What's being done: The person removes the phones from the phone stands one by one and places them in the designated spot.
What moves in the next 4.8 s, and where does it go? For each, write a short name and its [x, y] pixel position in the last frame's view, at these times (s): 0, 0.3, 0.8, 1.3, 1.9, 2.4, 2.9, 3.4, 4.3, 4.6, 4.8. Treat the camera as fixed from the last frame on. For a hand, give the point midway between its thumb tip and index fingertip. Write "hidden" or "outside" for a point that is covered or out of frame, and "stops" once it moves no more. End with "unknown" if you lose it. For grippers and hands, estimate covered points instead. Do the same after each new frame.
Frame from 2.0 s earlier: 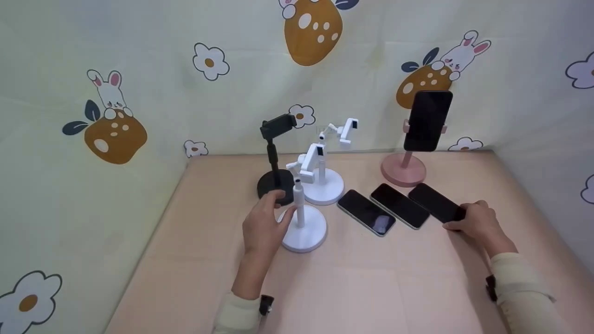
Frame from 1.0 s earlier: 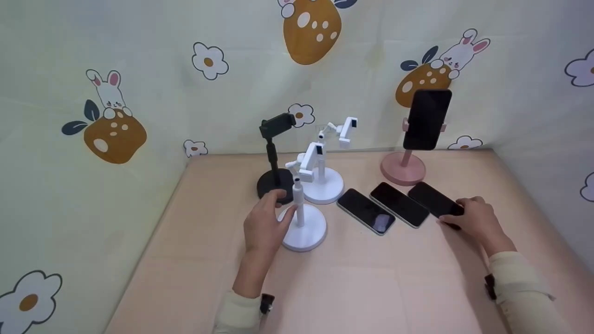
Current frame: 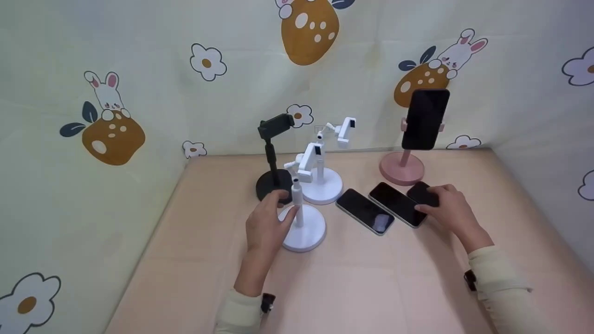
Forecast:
white phone stand: [298, 199] [298, 199] [298, 199] [298, 198] [298, 198] [299, 197] [316, 184] [334, 169] [353, 159] [362, 157] [368, 155]
left hand: [289, 203] [290, 203] [294, 201] [296, 198] [295, 197] [297, 195] [313, 181] [330, 166] [350, 158] [359, 155] [362, 154]
right hand: [419, 201] [408, 201] [400, 203] [394, 203] unknown

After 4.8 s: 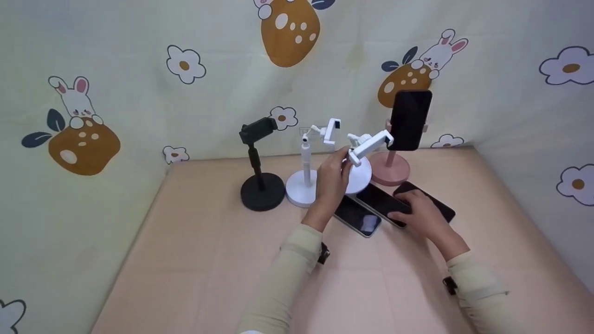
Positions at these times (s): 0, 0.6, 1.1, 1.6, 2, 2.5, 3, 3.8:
white phone stand: [353, 158] [354, 154] [355, 152] [352, 149] stops
left hand: [347, 157] [348, 152] [349, 149] [349, 146] [345, 152] [347, 181] [325, 206] [307, 222]
right hand: [390, 208] [391, 206] [391, 204] [390, 205] [387, 205] [384, 203] [382, 201] [385, 181]

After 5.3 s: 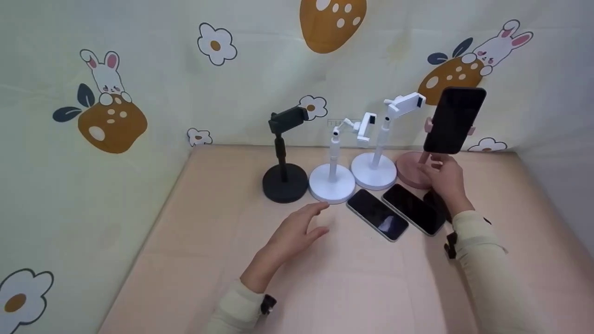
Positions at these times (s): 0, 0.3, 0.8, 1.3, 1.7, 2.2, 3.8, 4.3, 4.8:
pink phone stand: [424, 157] [424, 157] [424, 157] [424, 157] [425, 156] [432, 150] [380, 174] [342, 193] [331, 201]
black smartphone: [455, 121] [455, 121] [455, 120] [455, 120] [458, 123] [478, 116] [428, 152] [379, 169] hidden
left hand: [325, 219] [324, 219] [320, 219] [316, 221] [314, 221] [319, 222] [324, 218] [323, 200] [327, 197]
right hand: [421, 162] [421, 160] [422, 157] [422, 156] [424, 151] [430, 145] [367, 185] [331, 203] unknown

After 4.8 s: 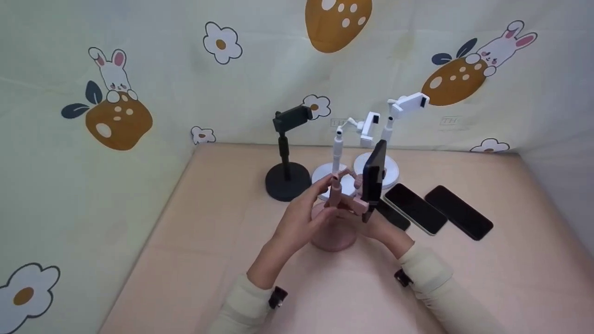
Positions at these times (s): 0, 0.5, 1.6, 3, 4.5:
left hand: [330, 195] [331, 197] [349, 198] [356, 208] [356, 207]

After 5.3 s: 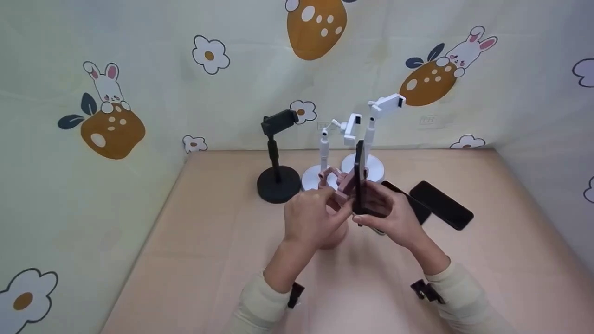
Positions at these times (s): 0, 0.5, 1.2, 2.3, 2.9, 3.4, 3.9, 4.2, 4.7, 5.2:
pink phone stand: [324, 187] [323, 187] [323, 197] stops
black smartphone: [359, 177] [359, 178] [366, 175] [377, 176] [384, 180] [394, 182] [403, 181] [411, 180] [419, 180] [429, 181]
left hand: [339, 203] [340, 201] [324, 186] stops
right hand: [352, 201] [353, 202] [358, 203] [368, 203] [375, 204] [385, 204] [398, 203] [404, 203] [416, 201] [428, 200]

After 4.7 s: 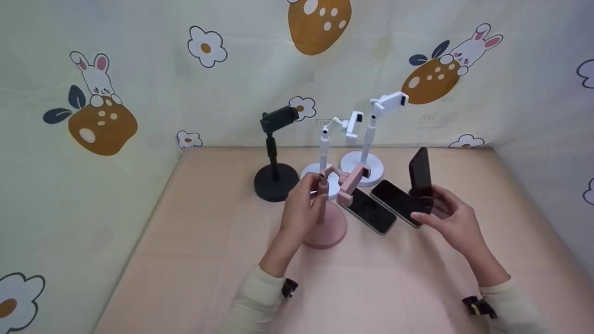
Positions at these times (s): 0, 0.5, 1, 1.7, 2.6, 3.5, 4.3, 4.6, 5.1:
black smartphone: [421, 181] [431, 181] [441, 184] [452, 183] [463, 187] [458, 190] stops
left hand: [323, 190] [322, 190] [323, 190] [323, 190] [324, 190] [323, 190] [322, 192] [320, 197] [308, 200]
right hand: [417, 202] [429, 200] [439, 202] [454, 199] [471, 205] [466, 200] [431, 189] [403, 186] [344, 195]

